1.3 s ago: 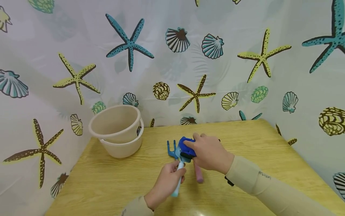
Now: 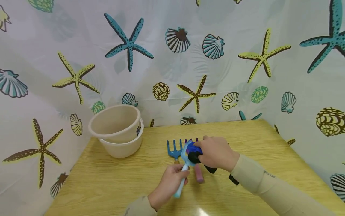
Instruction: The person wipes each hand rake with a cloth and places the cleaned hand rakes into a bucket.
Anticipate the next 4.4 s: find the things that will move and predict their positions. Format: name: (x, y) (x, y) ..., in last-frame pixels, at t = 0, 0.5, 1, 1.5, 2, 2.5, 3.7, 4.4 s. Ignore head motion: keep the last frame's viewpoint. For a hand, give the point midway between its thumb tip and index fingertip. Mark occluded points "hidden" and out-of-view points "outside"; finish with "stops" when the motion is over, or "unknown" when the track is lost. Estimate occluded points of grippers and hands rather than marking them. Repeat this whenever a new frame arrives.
light blue hand rake: (185, 167) (180, 163) (181, 165) (181, 165) (181, 164) (183, 166) (182, 164) (179, 163)
blue and black cloth: (198, 154) (203, 152) (188, 149) (192, 148) (188, 154) (188, 149) (188, 149) (186, 153)
left hand: (191, 168) (187, 162) (187, 164) (187, 162) (187, 164) (188, 166) (187, 164) (185, 162)
right hand: (196, 148) (202, 146) (187, 148) (190, 145) (185, 150) stops

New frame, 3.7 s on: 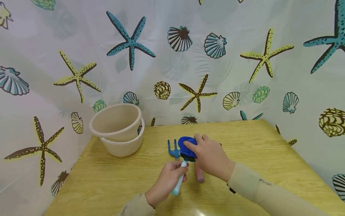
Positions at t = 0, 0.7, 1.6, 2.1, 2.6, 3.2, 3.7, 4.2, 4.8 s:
light blue hand rake: (184, 164) (181, 162) (180, 161) (182, 164) (185, 164) (186, 167) (186, 167) (187, 169) (190, 170)
blue and black cloth: (190, 148) (188, 153) (191, 154) (188, 149) (192, 154) (192, 152) (191, 150) (194, 160) (194, 152)
left hand: (189, 164) (187, 162) (187, 159) (188, 162) (191, 164) (192, 167) (191, 168) (192, 171) (195, 172)
right hand: (189, 148) (187, 148) (190, 150) (188, 147) (192, 154) (190, 150) (190, 146) (191, 155) (195, 149)

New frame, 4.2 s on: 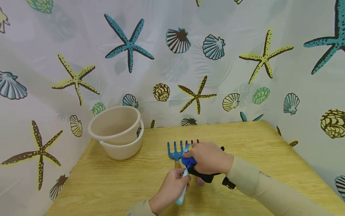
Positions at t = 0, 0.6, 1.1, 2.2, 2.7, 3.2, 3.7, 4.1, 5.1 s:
light blue hand rake: (187, 172) (190, 173) (184, 171) (183, 167) (181, 164) (180, 166) (179, 164) (180, 163) (180, 167)
blue and black cloth: (193, 163) (193, 155) (190, 159) (196, 151) (194, 158) (200, 152) (199, 149) stops
left hand: (191, 174) (194, 175) (190, 170) (190, 164) (187, 162) (187, 164) (185, 162) (186, 161) (186, 165)
right hand: (190, 158) (195, 151) (188, 159) (194, 150) (192, 158) (198, 150) (198, 147) stops

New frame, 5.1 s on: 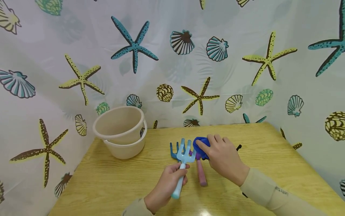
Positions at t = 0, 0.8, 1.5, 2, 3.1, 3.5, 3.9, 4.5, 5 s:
light blue hand rake: (183, 166) (181, 164) (182, 165) (182, 167) (185, 170) (190, 175) (187, 173) stops
blue and black cloth: (203, 148) (198, 163) (200, 148) (195, 164) (195, 165) (194, 165) (199, 170) (199, 152) (197, 166)
left hand: (189, 165) (188, 162) (189, 163) (189, 165) (191, 170) (195, 177) (193, 174) stops
right hand: (201, 146) (195, 160) (198, 147) (191, 162) (192, 161) (193, 160) (197, 167) (197, 151) (195, 163)

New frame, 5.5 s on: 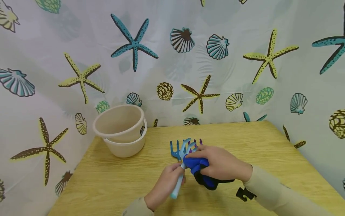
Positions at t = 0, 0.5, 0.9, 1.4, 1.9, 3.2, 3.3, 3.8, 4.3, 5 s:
light blue hand rake: (183, 167) (177, 158) (178, 158) (182, 166) (182, 168) (184, 169) (184, 169) (180, 167) (184, 168) (180, 165)
blue and black cloth: (199, 167) (207, 150) (200, 144) (191, 155) (188, 164) (202, 147) (200, 147) (192, 163) (205, 147) (191, 162)
left hand: (187, 165) (181, 155) (181, 157) (186, 164) (187, 165) (188, 168) (187, 168) (186, 166) (188, 168) (185, 163)
right hand: (192, 160) (201, 143) (198, 140) (191, 155) (189, 163) (198, 143) (197, 145) (192, 163) (202, 144) (191, 164)

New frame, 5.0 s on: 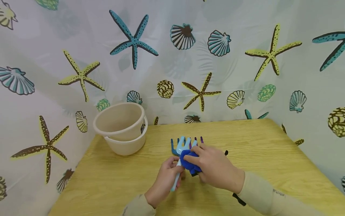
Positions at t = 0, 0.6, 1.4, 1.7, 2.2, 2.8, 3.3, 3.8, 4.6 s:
light blue hand rake: (180, 164) (183, 165) (181, 164) (182, 165) (183, 167) (186, 169) stops
blue and black cloth: (191, 161) (197, 145) (198, 148) (195, 147) (197, 143) (200, 143) (207, 149) (206, 140) (192, 158)
left hand: (185, 161) (187, 165) (186, 163) (187, 164) (187, 167) (190, 169) (192, 171) stops
right hand: (191, 162) (196, 144) (198, 146) (194, 147) (196, 140) (200, 138) (204, 143) (205, 138) (192, 163)

